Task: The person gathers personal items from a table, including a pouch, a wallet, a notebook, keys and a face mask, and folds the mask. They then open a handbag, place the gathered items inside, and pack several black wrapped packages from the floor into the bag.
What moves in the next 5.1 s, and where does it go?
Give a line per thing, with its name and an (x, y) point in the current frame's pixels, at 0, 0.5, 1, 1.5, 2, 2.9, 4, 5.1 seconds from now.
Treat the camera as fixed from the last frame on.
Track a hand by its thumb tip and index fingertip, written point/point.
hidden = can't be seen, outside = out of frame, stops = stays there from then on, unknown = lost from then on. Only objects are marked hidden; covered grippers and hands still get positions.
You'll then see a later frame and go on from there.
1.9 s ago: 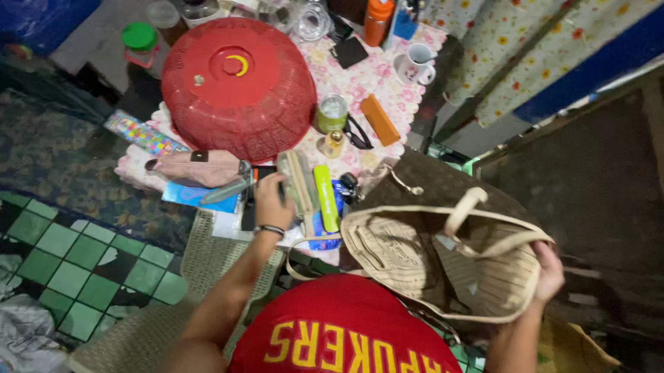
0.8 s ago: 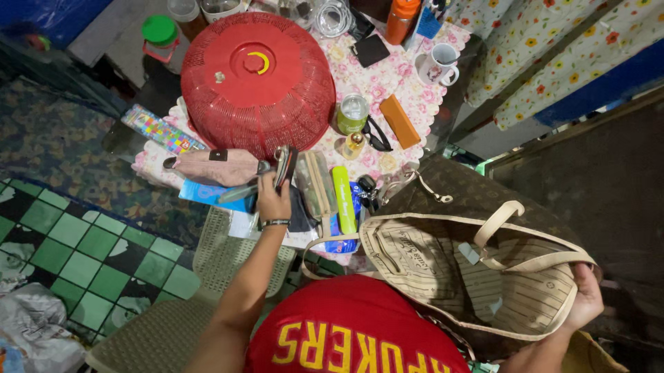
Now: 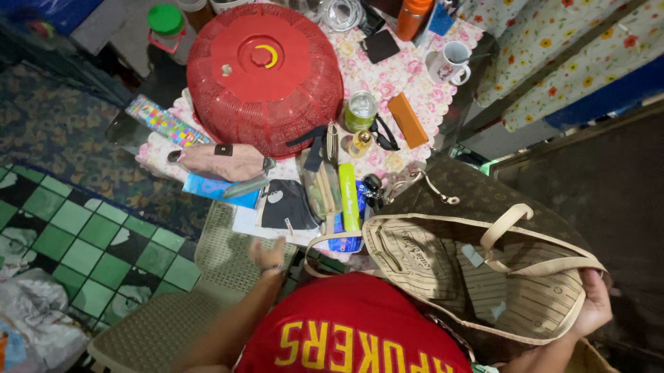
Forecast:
clear plastic sleeve with papers and black face mask: (293, 214) (287, 218) (295, 227) (300, 233) (300, 239) (295, 245) (183, 257) (401, 255)
left hand: (282, 231)/(260, 230) (280, 231)/(273, 228) (288, 243)/(287, 241) (294, 258)/(298, 259) (295, 266)/(295, 263) (301, 260)/(294, 256) (192, 282)/(181, 277) (371, 264)/(366, 260)
right hand: (596, 278)/(585, 261) (589, 267)/(579, 252) (596, 271)/(587, 254) (594, 269)/(586, 252) (592, 262)/(589, 251) (593, 244)/(576, 226) (607, 243)/(587, 219) (531, 198)/(525, 199)

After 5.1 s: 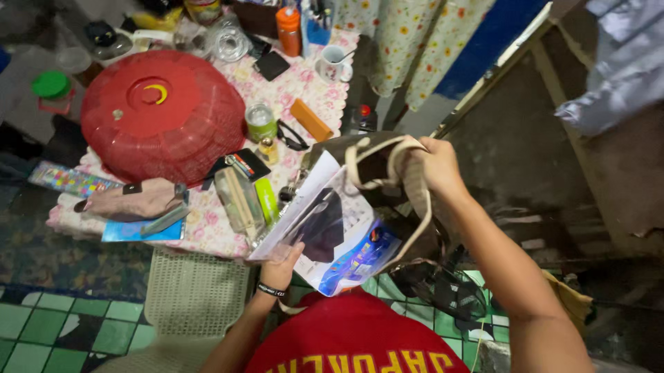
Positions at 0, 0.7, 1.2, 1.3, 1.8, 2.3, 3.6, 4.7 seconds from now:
brown tote handbag with beige lining: (382, 202) (350, 177) (329, 201) (328, 212) (330, 222) (331, 226) (337, 226) (339, 224)
clear plastic sleeve with papers and black face mask: (324, 228) (350, 220) (337, 216) (336, 223) (339, 225) (331, 238) (331, 238) (331, 213)
left hand: (302, 245)/(298, 244) (323, 222)/(320, 223) (302, 223)/(302, 226) (299, 224)/(300, 227) (307, 225)/(314, 227) (310, 315)/(306, 274) (311, 277)/(320, 265) (313, 302)/(319, 295)
right hand: (413, 150)/(409, 152) (380, 117)/(369, 108) (390, 129)/(371, 133) (385, 144)/(368, 149) (385, 157)/(373, 161) (386, 161)/(372, 165) (373, 166)/(389, 166) (343, 204)/(347, 199)

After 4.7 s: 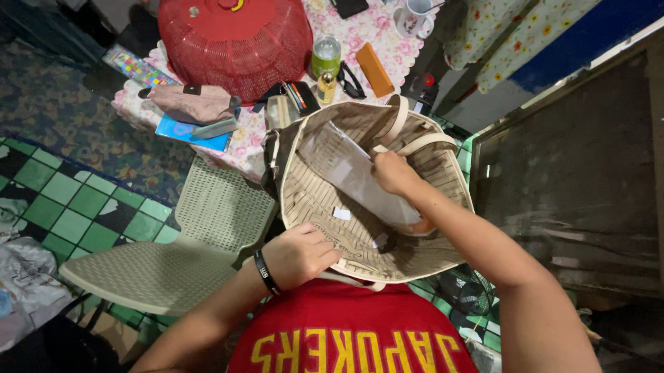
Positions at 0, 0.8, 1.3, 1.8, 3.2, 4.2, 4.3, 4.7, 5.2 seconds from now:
brown tote handbag with beige lining: (368, 192) (338, 213) (319, 217) (347, 231) (503, 227) (434, 183) (436, 184) (449, 179) (450, 175)
clear plastic sleeve with papers and black face mask: (361, 178) (342, 226) (393, 190) (406, 181) stops
black electric fan: (464, 290) (464, 290) (464, 290) (464, 290) (547, 260) (525, 221) (527, 227) (548, 263) (543, 272)
left hand: (326, 264)/(333, 258) (326, 264)/(338, 254) (331, 251)/(333, 250) (354, 250)/(360, 248) (503, 229)/(496, 227) (434, 186)/(429, 184) (435, 185)/(430, 184) (450, 181)/(444, 177) (447, 175)/(443, 171)
right hand: (376, 172)/(381, 168) (354, 222)/(340, 200) (376, 248)/(374, 244) (411, 262)/(407, 245) (515, 244)/(514, 256) (512, 225)/(510, 247) (516, 234)/(516, 257) (545, 272)/(542, 294) (541, 283)/(526, 294)

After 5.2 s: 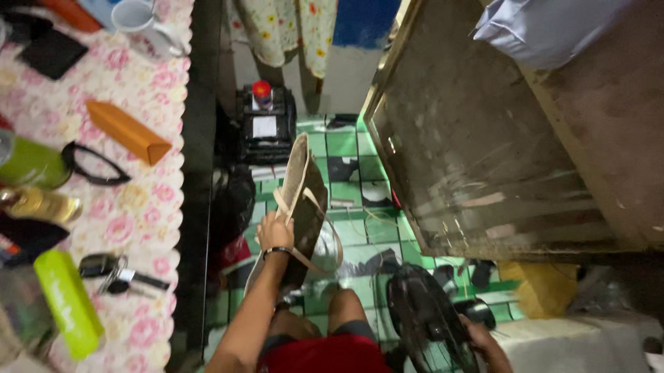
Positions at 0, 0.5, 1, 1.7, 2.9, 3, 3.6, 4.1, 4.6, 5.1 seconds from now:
brown tote handbag with beige lining: (296, 218) (290, 202) (290, 198) (296, 202) (278, 176) (279, 178) (284, 198) (281, 198) (281, 181) (281, 181)
black electric fan: (434, 319) (393, 270) (393, 270) hidden hidden hidden hidden hidden hidden hidden
jar with red lid and purple label: (262, 96) (262, 96) (262, 96) (262, 96) (264, 82) (265, 76) (181, 36) (154, 56) (137, 63) (137, 63)
left hand: (292, 220)/(286, 215) (293, 195)/(287, 190) (292, 188)/(288, 190) (259, 197)/(263, 180) (258, 196)/(254, 186) (256, 196)/(254, 186) (275, 190)/(275, 180) (263, 195)/(260, 177) (246, 120)/(229, 110) (250, 114)/(241, 97)
right hand: (452, 303)/(443, 322) (369, 201)/(374, 200) (291, 172)/(300, 173) (327, 184)/(332, 184) (253, 87)/(257, 65) (250, 76)/(259, 58) (165, 51)/(176, 6) (147, 68)/(148, 25) (285, 102)/(292, 92) (283, 107)/(289, 99)

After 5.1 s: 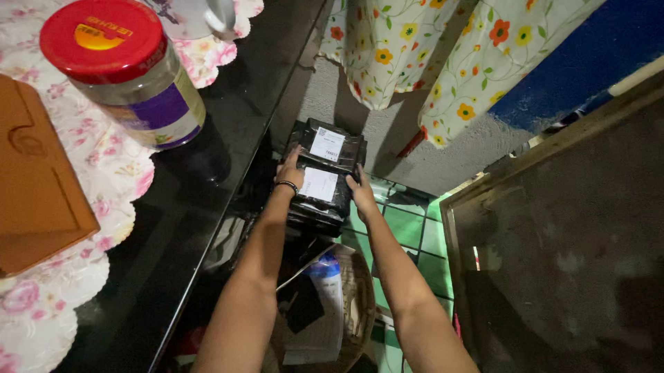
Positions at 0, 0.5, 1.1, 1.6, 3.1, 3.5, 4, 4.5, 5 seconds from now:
small black wrapped package with white label: (321, 184) (324, 197) (323, 198) (363, 194) (319, 194) (312, 191) stops
flat black wrapped package with white label: (329, 145) (329, 145) (329, 145) (329, 145) (329, 145) (329, 145) (320, 143) (338, 150) (412, 211)
left hand: (301, 173)/(297, 148) (313, 173)/(302, 164) (313, 168)/(295, 172) (318, 169)/(298, 165) (288, 221)/(276, 177) (295, 203)/(267, 170) (277, 142)/(272, 147) (280, 141)/(292, 149) (304, 322)/(308, 310)
right hand: (348, 177)/(358, 166) (348, 182)/(358, 169) (340, 191)/(347, 194) (392, 190)/(386, 192) (339, 197)/(346, 193) (367, 177)/(362, 178) (356, 166)/(350, 170) (371, 173)/(368, 176) (439, 249)/(444, 242)

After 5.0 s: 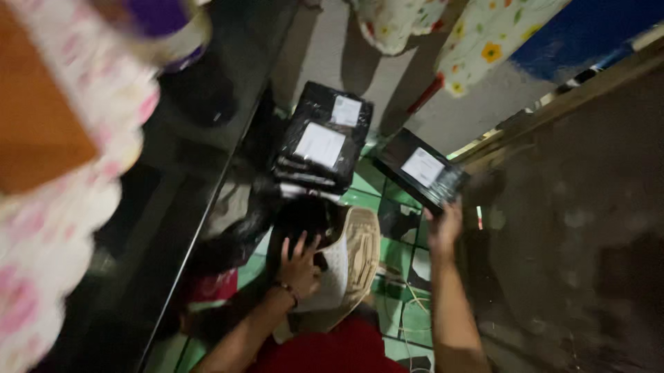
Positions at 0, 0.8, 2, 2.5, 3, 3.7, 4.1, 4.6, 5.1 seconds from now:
brown tote handbag with beige lining: (324, 264) (307, 327) (310, 291) (311, 293) (318, 294) (316, 290) (320, 289) (316, 300) (317, 311)
small black wrapped package with white label: (320, 145) (320, 145) (320, 145) (320, 145) (320, 145) (320, 146) (339, 207) (303, 291) (305, 304)
flat black wrapped package with white label: (420, 168) (293, 329) (300, 315) (305, 317) (313, 322) (301, 317) (298, 315) (299, 350) (299, 350)
left hand: (316, 275)/(318, 265) (279, 263)/(278, 244) (309, 290)/(292, 252) (317, 303)/(300, 258) (322, 298)/(306, 257) (305, 269)/(297, 273) (295, 259)/(297, 279) (288, 257)/(288, 257) (294, 250)/(290, 247)
right hand: (447, 204)/(452, 198) (318, 268)/(320, 254) (307, 311)/(311, 291) (350, 285)/(354, 278) (351, 290)/(362, 281) (327, 194)/(341, 141) (360, 251)/(351, 206) (314, 311)/(299, 285) (311, 321)/(297, 308)

